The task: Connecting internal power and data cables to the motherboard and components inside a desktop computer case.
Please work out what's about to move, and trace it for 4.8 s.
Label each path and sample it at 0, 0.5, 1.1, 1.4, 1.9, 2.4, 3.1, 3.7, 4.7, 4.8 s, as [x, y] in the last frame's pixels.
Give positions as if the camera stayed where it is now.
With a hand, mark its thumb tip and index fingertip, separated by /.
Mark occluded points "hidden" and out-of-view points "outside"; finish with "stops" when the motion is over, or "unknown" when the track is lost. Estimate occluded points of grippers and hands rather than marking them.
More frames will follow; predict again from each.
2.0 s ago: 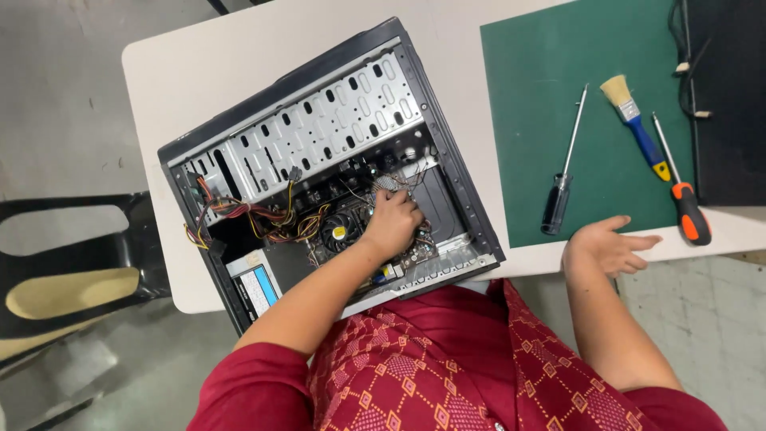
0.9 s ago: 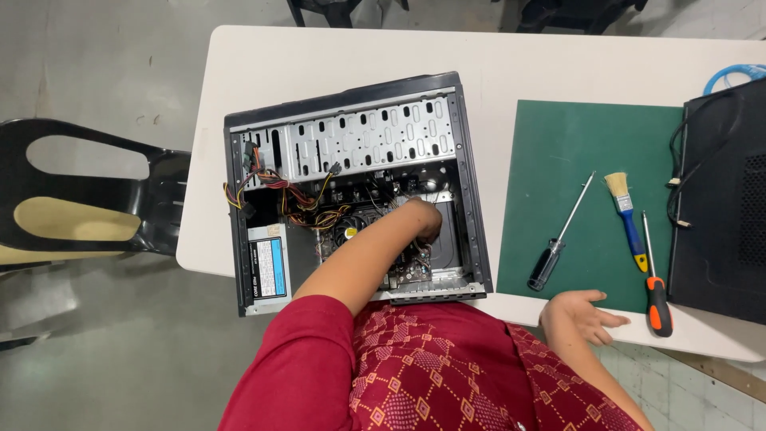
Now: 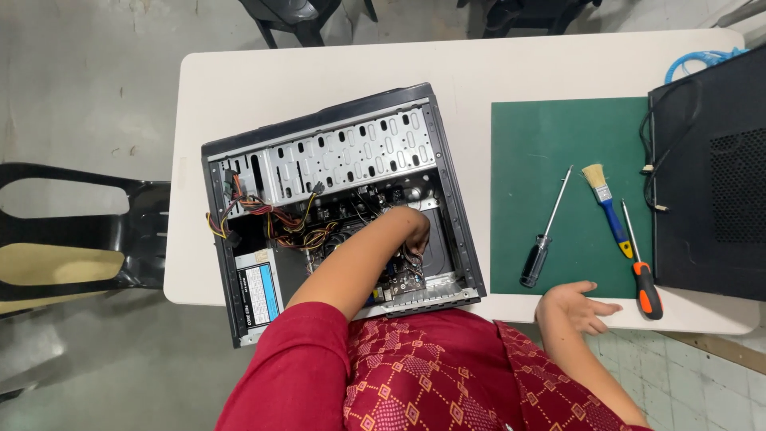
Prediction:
open black desktop computer case: [341, 213] [341, 213] [341, 213] [341, 213] [341, 213] [324, 217] [329, 208] stops
bundle of thin multicolored front-panel wires: [407, 245] [408, 245] [406, 232] [407, 237] [398, 231] [386, 227] [391, 210] [387, 211] [406, 206] [410, 204]
left hand: [414, 255]/[418, 253] [416, 253]/[419, 245] [402, 223]/[406, 205] [409, 228]/[401, 209] [378, 219]/[374, 219] [354, 226]/[361, 224] [384, 243]/[393, 239] [373, 258]/[380, 258] [406, 220]/[412, 213] [414, 218]/[417, 215]
right hand: [597, 285]/[619, 310] [597, 283]/[620, 308] [599, 283]/[622, 308] [599, 281]/[622, 307] [596, 283]/[619, 308] [523, 230]/[526, 220] [403, 203]/[397, 187] [408, 193]/[415, 192] [407, 187]/[409, 182] [408, 184]/[414, 180]

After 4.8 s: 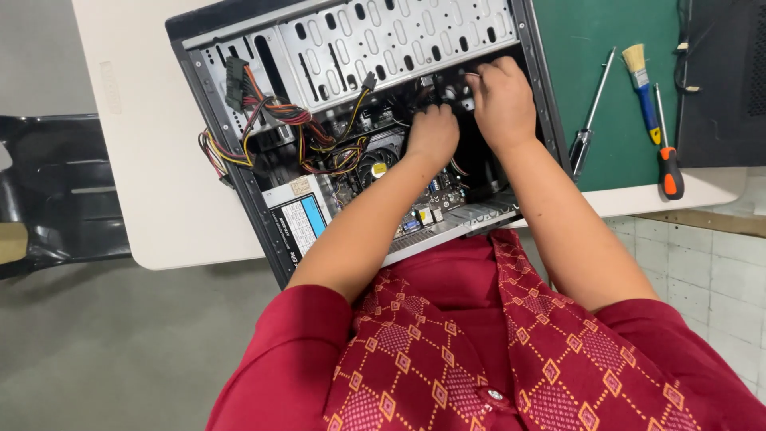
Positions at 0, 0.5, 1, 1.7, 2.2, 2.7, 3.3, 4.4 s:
bundle of thin multicolored front-panel wires: [452, 108] [441, 115] [431, 138] [431, 139] [432, 138] [432, 138] [432, 139] [437, 136]
left hand: [448, 127]/[448, 123] [463, 153]/[467, 148] [402, 183]/[407, 187] [416, 175]/[406, 179] [416, 174]/[406, 178] [416, 174]/[405, 177] [420, 174]/[410, 175] [429, 156]/[425, 158]
right hand: [472, 77]/[478, 71] [480, 80]/[483, 88] [452, 114]/[454, 113] [449, 122]/[456, 119] stops

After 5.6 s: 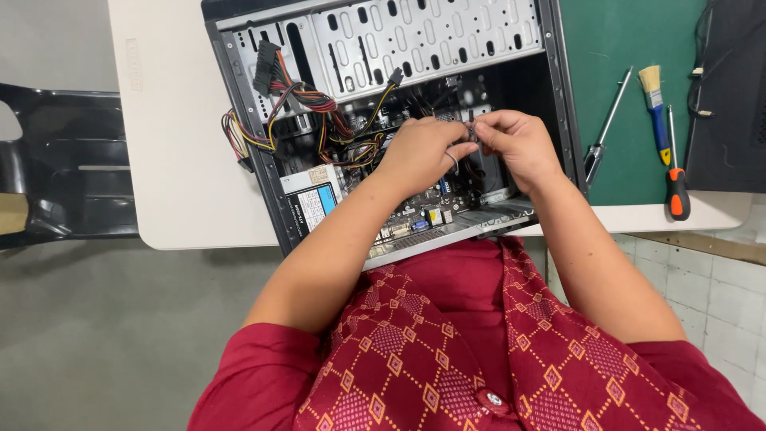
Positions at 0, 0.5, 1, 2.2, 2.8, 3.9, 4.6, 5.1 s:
left hand: [473, 146]/[465, 144] [471, 140]/[459, 148] [465, 125]/[449, 138] [471, 141]/[465, 129] [449, 96]/[449, 105] [459, 105]/[465, 97] [471, 126]/[479, 108] [461, 118]/[463, 105]
right hand: [474, 126]/[472, 123] [475, 119]/[468, 118] [489, 116]/[482, 120] [478, 119]/[470, 117] [488, 120]/[478, 117] [495, 116]/[488, 113] [473, 120]/[483, 116] [484, 116]/[481, 109]

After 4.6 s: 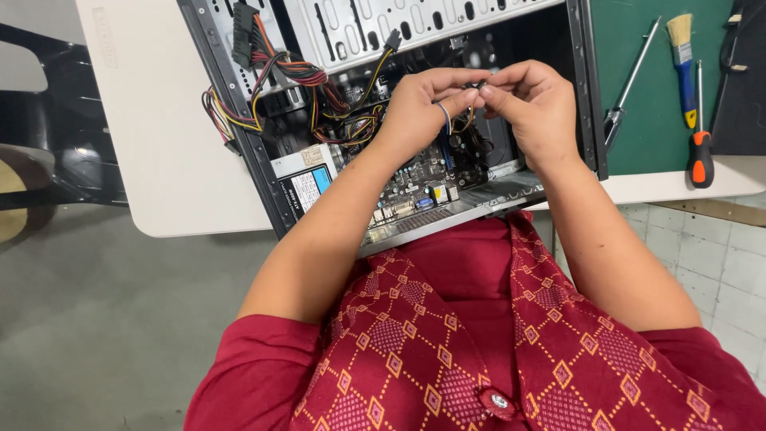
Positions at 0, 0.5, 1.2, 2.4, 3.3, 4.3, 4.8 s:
open black desktop computer case: [393, 78] [392, 79] [381, 82] [379, 87] [381, 86] [389, 77] [392, 79]
left hand: [478, 97]/[487, 75] [466, 88]/[469, 72] [431, 136]/[454, 141] [429, 136]/[448, 143] [436, 129]/[443, 141] [452, 94]/[458, 93] [449, 105]/[448, 96]
right hand: [480, 90]/[491, 84] [493, 83]/[489, 76] [479, 86]/[490, 92] [476, 87]/[484, 95] [473, 89]/[482, 98] [471, 102]/[469, 105] [482, 78]/[487, 83]

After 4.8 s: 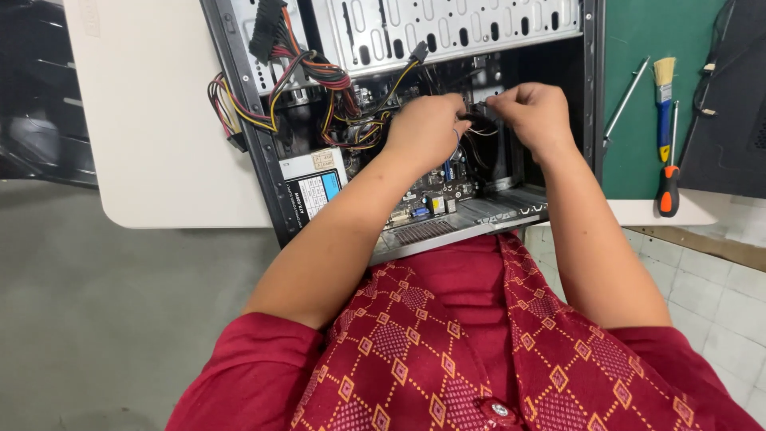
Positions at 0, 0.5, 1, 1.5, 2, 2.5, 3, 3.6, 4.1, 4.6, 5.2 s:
open black desktop computer case: [409, 90] [406, 89] [410, 92] [411, 91] [411, 91] [411, 92] [409, 90] [411, 93] [411, 92] [412, 85] [393, 87]
bundle of thin multicolored front-panel wires: [476, 120] [468, 121] [466, 123] [465, 122] [466, 122] [467, 124] [467, 122] [466, 124] [465, 125] [477, 114] [433, 101]
left hand: [465, 122]/[462, 113] [454, 131]/[445, 130] [454, 134]/[446, 132] [452, 132]/[445, 131] [449, 135]/[445, 135] [449, 131]/[443, 131] [446, 134]/[442, 135] [450, 136]/[441, 135] [446, 135]/[443, 137] [443, 168]/[476, 141] [477, 113]/[476, 103]
right hand: [492, 98]/[496, 103] [473, 101]/[487, 105] [489, 108]/[488, 106] [485, 106]/[487, 106] [484, 104]/[485, 102] [489, 134]/[474, 95] [508, 107]/[479, 98] [475, 102]/[484, 105] [473, 104]/[483, 100] [640, 77]/[632, 68] [565, 110]/[568, 103]

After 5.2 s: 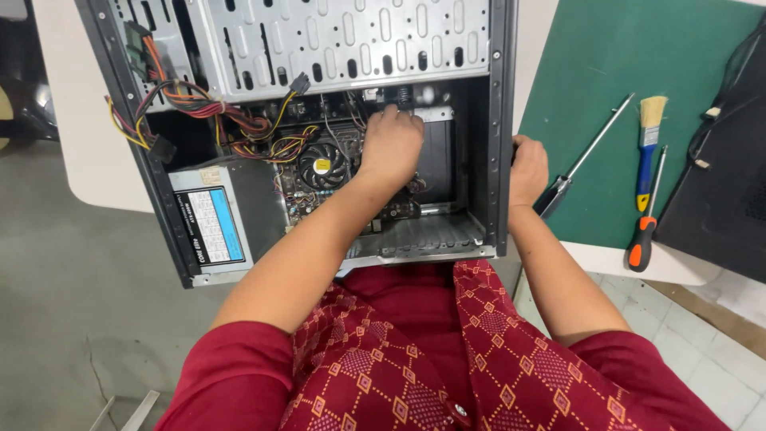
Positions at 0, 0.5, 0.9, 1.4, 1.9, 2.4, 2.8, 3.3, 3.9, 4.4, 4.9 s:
open black desktop computer case: [311, 108] [304, 119] [305, 113] [307, 111] [317, 110] [321, 126] stops
bundle of thin multicolored front-panel wires: [365, 122] [367, 124] [370, 114] [390, 145] [390, 145] [390, 145] [383, 146] [384, 128] [383, 140] [372, 159] [353, 200]
yellow and black power cable with small plug: [284, 108] [284, 108] [284, 108] [284, 108] [284, 108] [284, 108] [284, 108] [284, 108] [276, 116] [277, 170] [278, 205]
left hand: [412, 139]/[410, 129] [410, 134]/[409, 133] [411, 132]/[408, 126] [363, 161]/[352, 141] [333, 179]/[307, 151] [352, 177]/[341, 178] [379, 188]/[381, 175] [366, 192]/[362, 166] [276, 143]/[261, 128] [293, 204]/[297, 186] [261, 225]/[266, 198]
right hand: [509, 147]/[514, 140] [513, 153]/[512, 146] [511, 152]/[510, 147] [511, 152]/[511, 148] [508, 152]/[510, 148] [551, 115]/[555, 104] [401, 159]/[391, 147] [411, 133]/[406, 120] [418, 154]/[417, 136] [386, 146]/[390, 124] [299, 241]/[295, 213]

